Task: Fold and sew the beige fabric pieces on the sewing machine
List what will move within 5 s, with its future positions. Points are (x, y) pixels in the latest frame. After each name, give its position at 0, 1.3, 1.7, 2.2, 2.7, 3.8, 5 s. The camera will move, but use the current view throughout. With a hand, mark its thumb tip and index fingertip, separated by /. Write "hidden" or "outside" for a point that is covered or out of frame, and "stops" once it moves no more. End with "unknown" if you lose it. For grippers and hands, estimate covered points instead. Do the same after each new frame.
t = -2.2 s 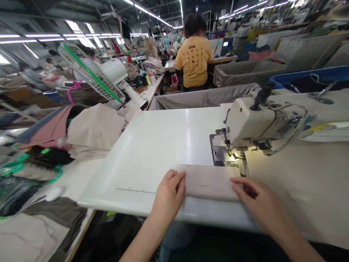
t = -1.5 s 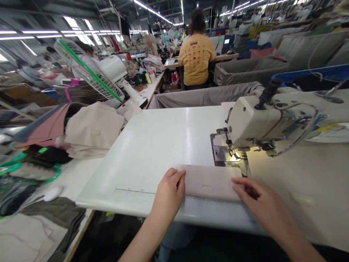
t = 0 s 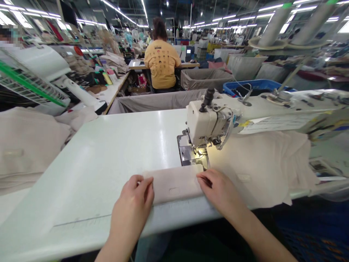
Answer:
beige fabric piece: (174, 183) (187, 155) (188, 155) (188, 156) (188, 155) (183, 138) (170, 169)
small dark thread snips: (206, 180) (200, 181) (200, 180) (199, 179) (199, 176) (196, 168) (203, 180)
left hand: (150, 185)/(152, 181) (189, 146)/(190, 140) (189, 145)/(189, 141) (189, 145)/(189, 141) (187, 142)/(188, 139) (190, 158)/(194, 158) (198, 186)/(200, 177)
right hand: (202, 179)/(198, 181) (198, 177)/(197, 176) (199, 176)/(198, 176) (198, 175)/(198, 176) (199, 172)/(199, 175) (199, 167)/(195, 162) (205, 180)/(199, 176)

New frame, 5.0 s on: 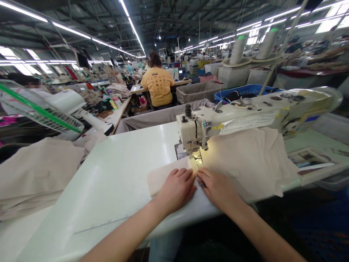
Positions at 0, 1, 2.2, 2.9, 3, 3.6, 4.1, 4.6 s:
beige fabric piece: (170, 175) (167, 157) (167, 157) (163, 176) (167, 182) (179, 179) stops
small dark thread snips: (201, 182) (195, 171) (195, 178) (199, 178) (200, 179) (209, 189) (202, 174) (203, 180)
left hand: (195, 186)/(197, 178) (189, 162)/(190, 163) (189, 163)/(193, 160) (185, 179)/(185, 175) (178, 176)/(184, 177) (161, 172)/(157, 172) (161, 175)/(157, 175) (165, 177)/(156, 177)
right hand: (202, 181)/(197, 179) (197, 169)/(193, 168) (196, 177)/(193, 174) (200, 177)/(195, 174) (200, 177)/(196, 174) (208, 188)/(198, 184) (194, 177)/(194, 164) (196, 186)/(194, 163)

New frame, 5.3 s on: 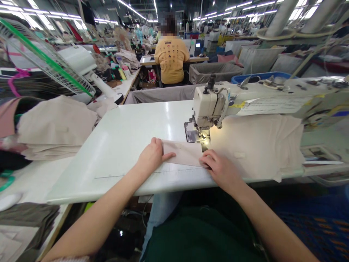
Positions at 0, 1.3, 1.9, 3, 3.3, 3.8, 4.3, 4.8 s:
beige fabric piece: (182, 153) (176, 144) (176, 143) (176, 131) (176, 127) (176, 127) (198, 164) (200, 165)
small dark thread snips: (206, 165) (205, 158) (205, 156) (201, 148) (201, 150) (201, 151) (204, 153) (205, 160)
left hand: (172, 153)/(160, 147) (201, 147)/(201, 139) (200, 146)/(201, 139) (198, 142)/(197, 145) (197, 138)/(197, 141) (197, 138)/(199, 139) (199, 150)/(198, 151) (198, 154)/(201, 151)
right hand: (207, 164)/(199, 161) (208, 158)/(200, 152) (208, 157)/(200, 153) (203, 147)/(198, 143) (204, 150)/(198, 146) (204, 151)/(198, 147) (206, 152)/(201, 149) (207, 159)/(201, 155)

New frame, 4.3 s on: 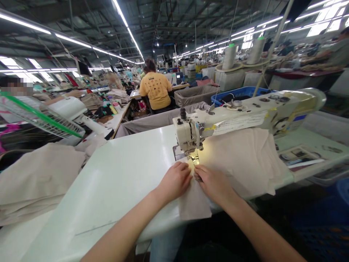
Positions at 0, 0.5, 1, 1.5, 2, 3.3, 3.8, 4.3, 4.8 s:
beige fabric piece: (193, 191) (195, 192) (188, 175) (191, 172) (191, 172) (176, 168) (167, 146) hidden hidden
beige fabric piece: (236, 161) (236, 161) (236, 161) (236, 161) (236, 161) (236, 161) (236, 161) (234, 160) (221, 167)
small dark thread snips: (197, 177) (200, 185) (193, 170) (201, 180) (202, 181) (203, 182) (221, 184) (238, 201) (242, 221)
left hand: (191, 175)/(190, 176) (191, 179)/(194, 175) (186, 164)/(187, 164) (189, 176)/(193, 171) (188, 176)/(192, 170) (180, 182)/(183, 172) (173, 164)/(174, 158) (201, 184)/(204, 183) (212, 190)/(216, 181)
right hand: (198, 176)/(194, 173) (201, 184)/(195, 180) (195, 171)/(192, 170) (201, 180)/(199, 181) (202, 180)/(199, 181) (203, 180)/(198, 179) (218, 178)/(211, 176) (242, 202)/(225, 191) (233, 208)/(224, 209)

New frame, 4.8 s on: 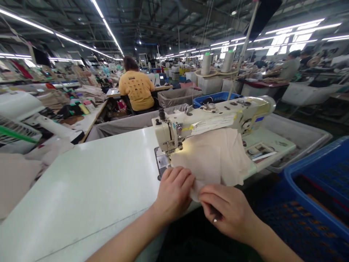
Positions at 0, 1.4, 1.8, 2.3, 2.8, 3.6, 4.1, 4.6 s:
beige fabric piece: (199, 166) (153, 188) (154, 189) (154, 190) (155, 190) (151, 186) (152, 187) (155, 173)
small dark thread snips: (215, 214) (183, 183) (185, 184) (185, 184) (187, 184) (183, 180) (182, 182) (177, 180)
left hand: (190, 189)/(195, 180) (130, 192)/(132, 197) (128, 200)/(136, 189) (128, 200)/(136, 194) (128, 198)/(136, 193) (130, 194)/(135, 194) (131, 195)/(135, 193) (152, 170)/(144, 170)
right hand: (208, 203)/(200, 206) (176, 182)/(174, 182) (176, 183)/(176, 183) (176, 183)/(177, 183) (177, 185)/(178, 183) (176, 179)/(174, 182) stops

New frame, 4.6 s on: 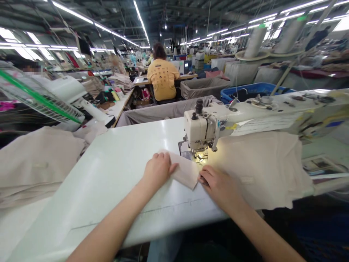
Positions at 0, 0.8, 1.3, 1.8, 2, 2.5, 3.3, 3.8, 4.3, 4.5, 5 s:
beige fabric piece: (180, 168) (188, 157) (188, 156) (187, 150) (187, 147) (185, 142) (172, 173) (171, 171) (170, 157) stops
small dark thread snips: (203, 180) (199, 178) (198, 174) (199, 176) (199, 174) (197, 172) (202, 182) (202, 182) (198, 169) (198, 174) (196, 182)
left hand: (175, 163)/(167, 161) (190, 151)/(191, 145) (189, 150)/(189, 145) (194, 173)/(197, 175) (194, 170)/(196, 172) (191, 162)/(195, 162) (200, 186)/(201, 183) (198, 185)/(202, 179) (194, 163)/(196, 163) (194, 163)/(198, 160) (193, 163)/(198, 159)
right hand: (202, 178)/(200, 180) (199, 177)/(198, 177) (198, 172)/(198, 175) (201, 177)/(196, 170) (200, 173)/(196, 168) (200, 173)/(194, 167) (204, 182)/(197, 173) (205, 182)/(199, 176) (201, 169)/(197, 168) (200, 175)/(196, 172) (198, 180)/(192, 173)

